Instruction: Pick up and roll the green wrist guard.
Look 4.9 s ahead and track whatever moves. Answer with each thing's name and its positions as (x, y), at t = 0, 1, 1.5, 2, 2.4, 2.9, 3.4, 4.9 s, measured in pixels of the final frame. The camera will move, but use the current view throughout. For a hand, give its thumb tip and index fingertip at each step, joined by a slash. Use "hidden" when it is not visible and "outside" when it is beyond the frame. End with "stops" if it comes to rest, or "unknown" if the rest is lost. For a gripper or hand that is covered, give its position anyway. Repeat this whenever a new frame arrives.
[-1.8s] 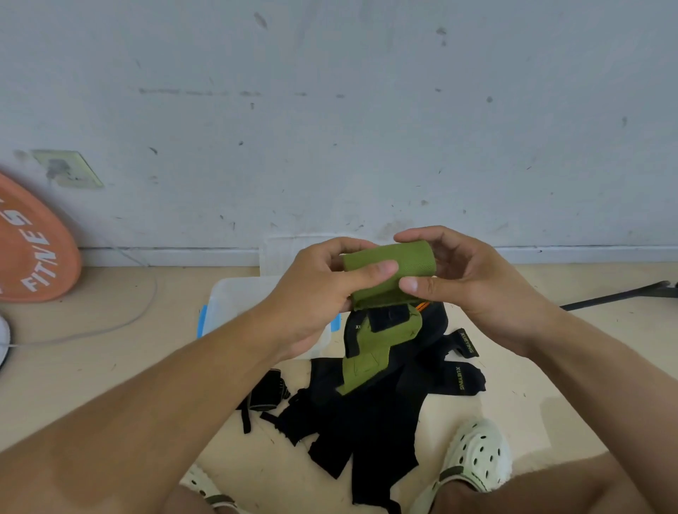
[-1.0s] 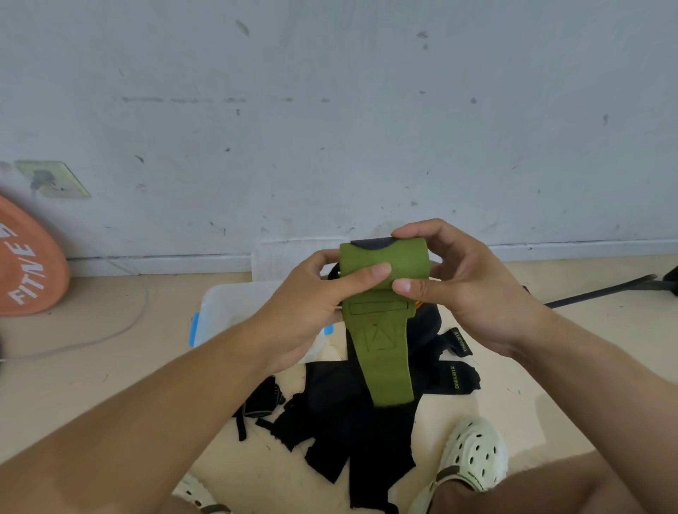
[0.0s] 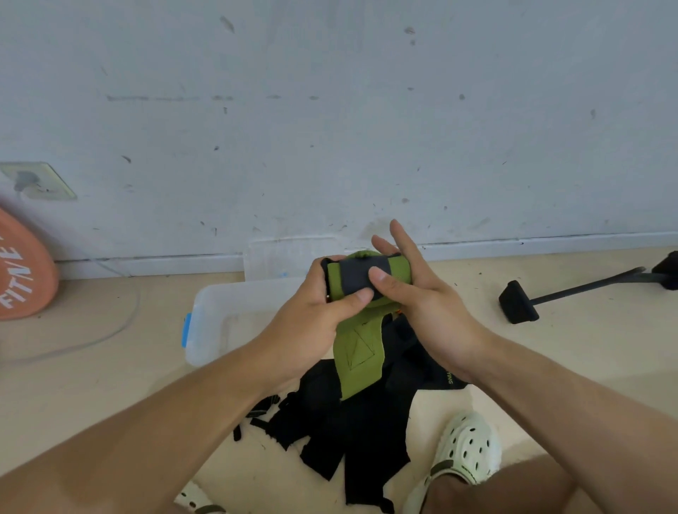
green wrist guard: (366, 291) (364, 307) (363, 302) (369, 301) (361, 294) (360, 296) (366, 287) (374, 296)
left hand: (369, 292)/(362, 265) (365, 276)/(360, 266) (363, 318)/(357, 259) (370, 290)/(367, 258) (358, 282)/(355, 249) (370, 286)/(362, 252) (378, 316)/(356, 213) (382, 298)/(370, 273)
right hand: (370, 271)/(389, 215) (374, 305)/(374, 256) (377, 284)/(366, 265) (374, 295)/(374, 251) (382, 278)/(370, 249) (380, 263)/(353, 278) (338, 295)/(348, 286) (360, 327)/(359, 259)

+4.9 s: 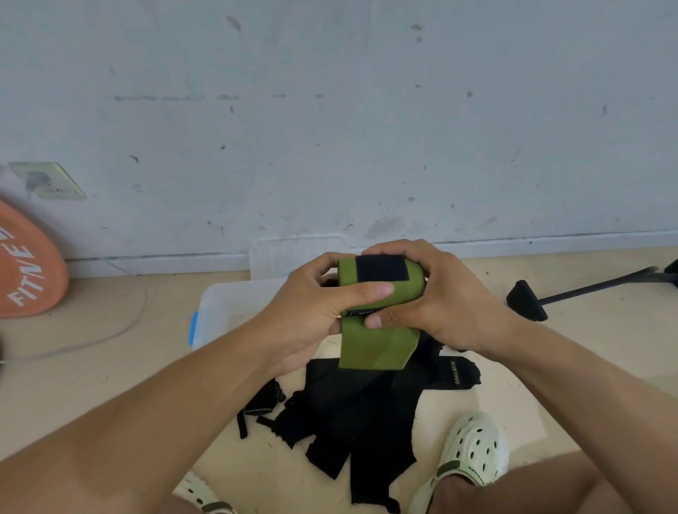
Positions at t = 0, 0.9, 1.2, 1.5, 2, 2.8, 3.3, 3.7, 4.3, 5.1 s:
green wrist guard: (380, 295) (369, 289) (370, 285) (375, 286) (370, 287) (368, 298) (370, 288) (368, 277) (371, 291) (358, 298)
left hand: (389, 297)/(376, 272) (356, 256)/(366, 262) (360, 276)/(359, 250) (364, 270)/(366, 253) (365, 277)/(361, 251) (355, 263)/(368, 273) (367, 287)/(360, 253) (359, 265)/(361, 260) (370, 291)/(343, 241) (360, 317)/(355, 258)
right hand: (367, 327)/(366, 257) (372, 299)/(379, 246) (392, 250)/(374, 241) (393, 258)/(376, 247) (391, 259)/(367, 265) (378, 299)/(374, 251) (387, 262)/(368, 266) (386, 285)/(380, 247) (370, 275)/(394, 257) (365, 296)/(353, 279)

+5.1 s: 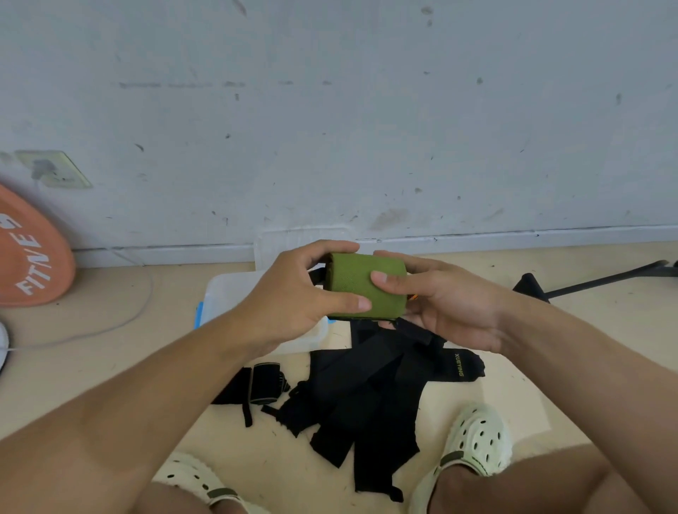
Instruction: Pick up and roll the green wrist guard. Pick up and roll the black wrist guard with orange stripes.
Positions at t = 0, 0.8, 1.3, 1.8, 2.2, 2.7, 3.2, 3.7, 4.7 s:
green wrist guard: (366, 286) (348, 269) (326, 297) (273, 348) (241, 362) (310, 381) (333, 366) (311, 382) (291, 372)
left hand: (368, 306)/(362, 246) (367, 310)/(344, 270) (356, 344)/(344, 287) (241, 378)/(235, 320) (230, 362)/(226, 309) (270, 432)/(271, 416) (319, 417)/(309, 377) (346, 439)/(344, 411) (301, 404)/(306, 399)
right hand: (373, 284)/(360, 268) (344, 288)/(375, 259) (320, 310)/(336, 274) (275, 354)/(288, 326) (244, 369)/(255, 343) (310, 380)/(326, 368) (331, 381)/(341, 362) (308, 391)/(319, 381) (302, 370)/(314, 362)

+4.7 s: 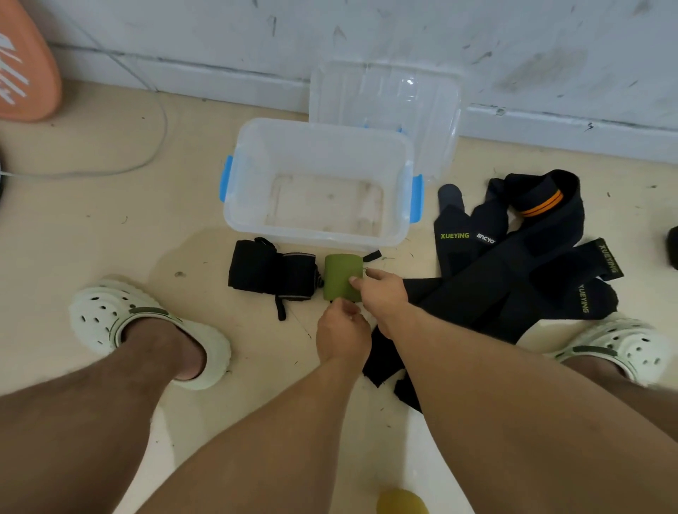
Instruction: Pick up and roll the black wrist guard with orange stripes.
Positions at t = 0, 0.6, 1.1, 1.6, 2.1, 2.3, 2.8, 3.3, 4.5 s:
black wrist guard with orange stripes: (533, 235) (526, 245) (527, 219) (564, 261) outside (586, 242) (567, 285) (567, 249) (548, 250)
left hand: (348, 315)/(353, 310) (404, 346)/(386, 321) (406, 219)/(413, 238) outside unknown
right hand: (354, 274)/(368, 267) (454, 302)/(487, 311) (495, 242)/(500, 225) outside (552, 352)/(533, 330) (602, 228)/(582, 250) outside/(620, 176) (633, 322)/(621, 208) outside/(666, 206)

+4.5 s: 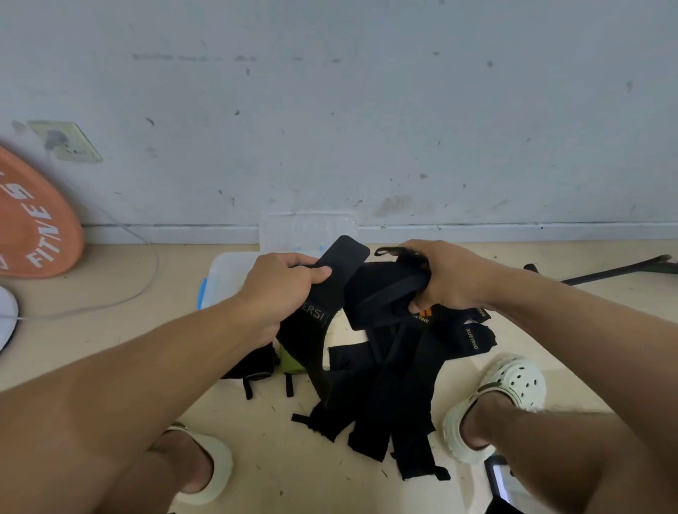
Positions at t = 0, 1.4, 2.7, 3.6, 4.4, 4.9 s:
black wrist guard with orange stripes: (360, 295) (358, 294) (354, 294) (367, 288) (376, 291) (373, 294)
left hand: (328, 267)/(328, 263) (317, 248)/(314, 262) (322, 233)/(325, 240) (332, 234)/(338, 245) (362, 244)/(356, 250) (361, 256)/(368, 271)
right hand: (414, 311)/(393, 269) (412, 252)/(414, 262) (398, 244)/(379, 253) (397, 247)/(391, 247) (405, 233)/(388, 229) (407, 216)/(380, 246)

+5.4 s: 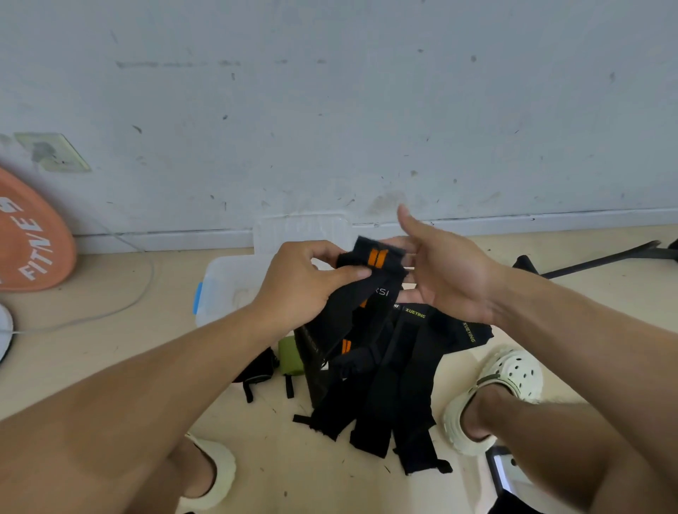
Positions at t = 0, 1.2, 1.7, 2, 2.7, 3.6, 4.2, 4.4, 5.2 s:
black wrist guard with orange stripes: (360, 297) (368, 305) (373, 307) (365, 312) (366, 300) (364, 289) (332, 255) (335, 259) (345, 270)
left hand: (367, 268)/(356, 268) (373, 288)/(360, 295) (373, 275)/(367, 289) (370, 270)/(365, 282) (374, 265)/(353, 285) (351, 248)/(353, 263) (306, 207)/(313, 215) (315, 208)/(321, 217) (346, 239)/(338, 220)
right hand: (388, 221)/(360, 257) (391, 220)/(396, 226) (392, 225)/(383, 233) (377, 253)/(372, 261) (382, 256)/(380, 252) (370, 246)/(367, 249) (380, 239)/(390, 255) (359, 266)/(363, 273) (362, 248)/(363, 260)

